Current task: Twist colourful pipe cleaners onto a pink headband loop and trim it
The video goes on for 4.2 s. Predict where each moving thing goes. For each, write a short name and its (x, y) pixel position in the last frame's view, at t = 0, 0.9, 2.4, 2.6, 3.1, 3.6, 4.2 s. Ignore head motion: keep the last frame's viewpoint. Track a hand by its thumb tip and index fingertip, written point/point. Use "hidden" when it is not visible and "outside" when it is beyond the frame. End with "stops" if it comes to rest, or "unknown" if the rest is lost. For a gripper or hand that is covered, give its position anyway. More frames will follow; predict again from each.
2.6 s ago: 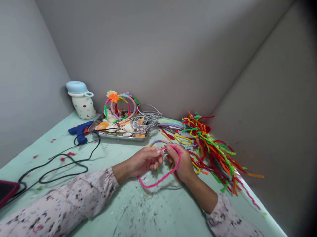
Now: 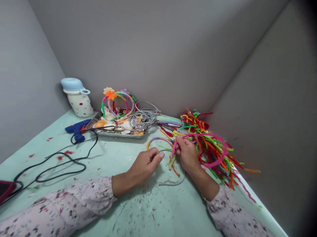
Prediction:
pink pipe-cleaner-wrapped headband: (213, 137) (198, 132) (179, 125) (177, 124) (186, 131) (182, 131) (185, 137)
left hand: (163, 155)/(160, 164) (162, 156)/(156, 164) (167, 152)/(168, 165) (171, 160)/(169, 169) (170, 160)/(171, 168) (171, 158)/(172, 167) (165, 153)/(168, 160)
right hand: (178, 135)/(176, 143) (169, 140)/(166, 148) (171, 138)/(169, 146) (170, 138)/(168, 147) (179, 133)/(180, 139) (177, 134)/(177, 139) (176, 134)/(172, 137)

